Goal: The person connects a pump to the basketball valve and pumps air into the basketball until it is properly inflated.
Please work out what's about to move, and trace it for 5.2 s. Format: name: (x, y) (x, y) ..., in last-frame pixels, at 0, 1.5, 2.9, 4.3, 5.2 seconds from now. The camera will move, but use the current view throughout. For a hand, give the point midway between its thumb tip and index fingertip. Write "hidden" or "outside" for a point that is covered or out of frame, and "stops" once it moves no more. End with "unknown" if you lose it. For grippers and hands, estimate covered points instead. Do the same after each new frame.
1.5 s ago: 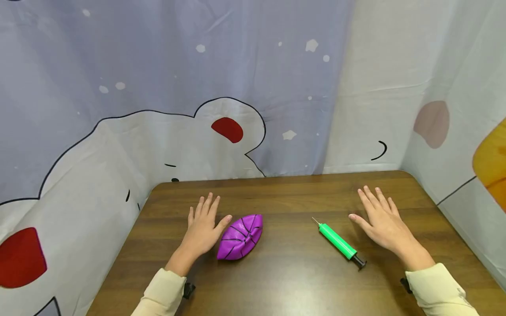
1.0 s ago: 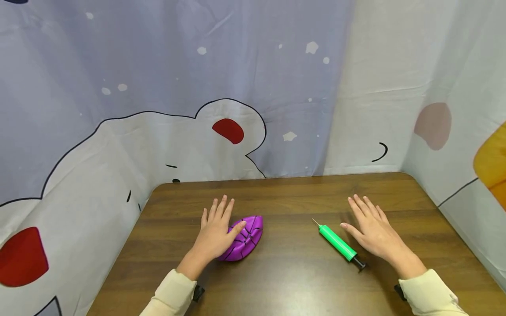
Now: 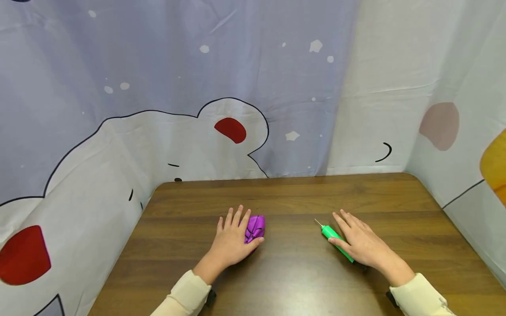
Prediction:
purple basketball: (251, 233) (251, 232) (253, 220) (259, 212) (259, 208)
green hand pump with black plunger: (339, 244) (334, 232) (328, 216) (323, 219) (321, 223)
left hand: (253, 221) (257, 232) (266, 227) (268, 233) (273, 235)
right hand: (328, 224) (322, 227) (318, 215) (314, 218) (306, 225)

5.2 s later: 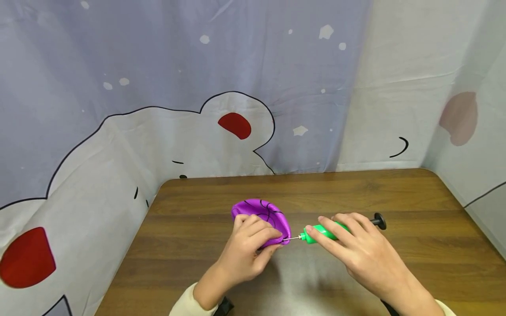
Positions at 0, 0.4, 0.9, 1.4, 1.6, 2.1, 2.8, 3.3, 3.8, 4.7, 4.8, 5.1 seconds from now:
purple basketball: (262, 220) (260, 220) (259, 225) (259, 222) (258, 222) (263, 228) (258, 223) (256, 224) (256, 227) (245, 234) stops
green hand pump with black plunger: (332, 231) (331, 231) (328, 232) (326, 232) (325, 232) (332, 233) (324, 234) (319, 236) (314, 238) (303, 243) stops
left hand: (280, 239) (279, 238) (280, 239) (278, 239) (279, 240) (283, 240) (281, 238) (279, 238) (280, 240) (271, 244) stops
right hand: (315, 231) (313, 231) (310, 232) (308, 232) (308, 232) (314, 232) (308, 234) (303, 237) (299, 240) (292, 241) (292, 241) (296, 241)

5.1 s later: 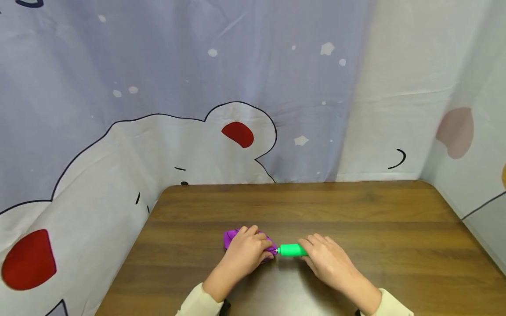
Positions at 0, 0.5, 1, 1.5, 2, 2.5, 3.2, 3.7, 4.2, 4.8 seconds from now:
purple basketball: (247, 241) (248, 240) (245, 236) (244, 236) (245, 238) (248, 234) (249, 232) stops
green hand pump with black plunger: (300, 250) (301, 241) (299, 238) (297, 239) (296, 238) (295, 232) (297, 225) (297, 222) stops
left hand: (270, 249) (269, 240) (276, 237) (294, 236) (297, 234) (299, 228) (300, 223) (301, 219) stops
right hand: (297, 248) (302, 240) (302, 236) (302, 234) (309, 228) (318, 226) (338, 215) (357, 211) (333, 213) (338, 212)

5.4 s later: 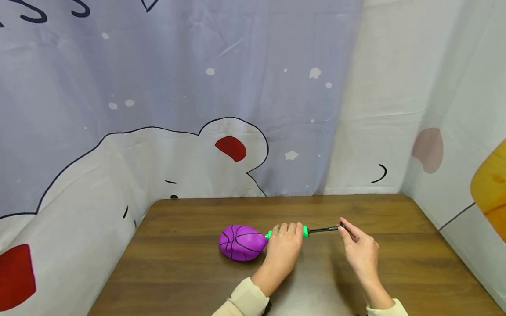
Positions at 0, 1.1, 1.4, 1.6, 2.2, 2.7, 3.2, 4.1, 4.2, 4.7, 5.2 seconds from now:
right hand: (337, 221) (342, 220) (344, 220) (336, 220) (317, 225) (344, 219) (330, 221) (340, 222) (345, 221) (332, 221) (319, 228)

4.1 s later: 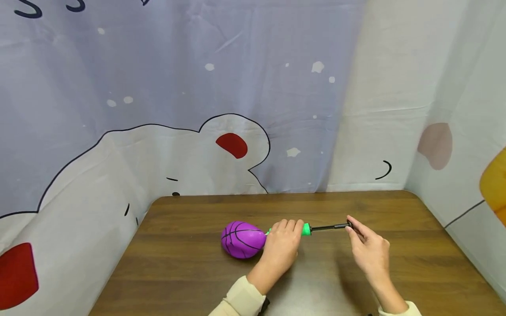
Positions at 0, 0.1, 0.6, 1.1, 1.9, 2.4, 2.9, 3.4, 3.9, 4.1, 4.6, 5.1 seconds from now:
right hand: (343, 220) (348, 219) (335, 220) (321, 226) (347, 222) (319, 227) (340, 224) (349, 221) (322, 229) (318, 231) (342, 224) (342, 223)

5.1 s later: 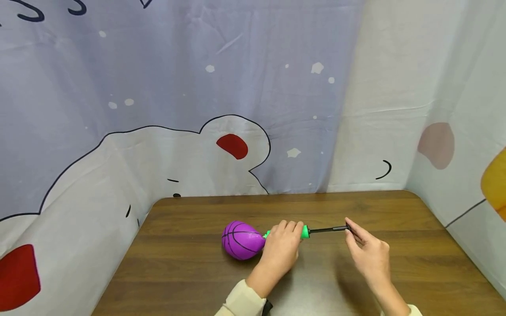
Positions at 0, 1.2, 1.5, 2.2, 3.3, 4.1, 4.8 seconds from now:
right hand: (342, 223) (351, 223) (342, 225) (328, 229) (324, 228) (350, 226) (320, 231)

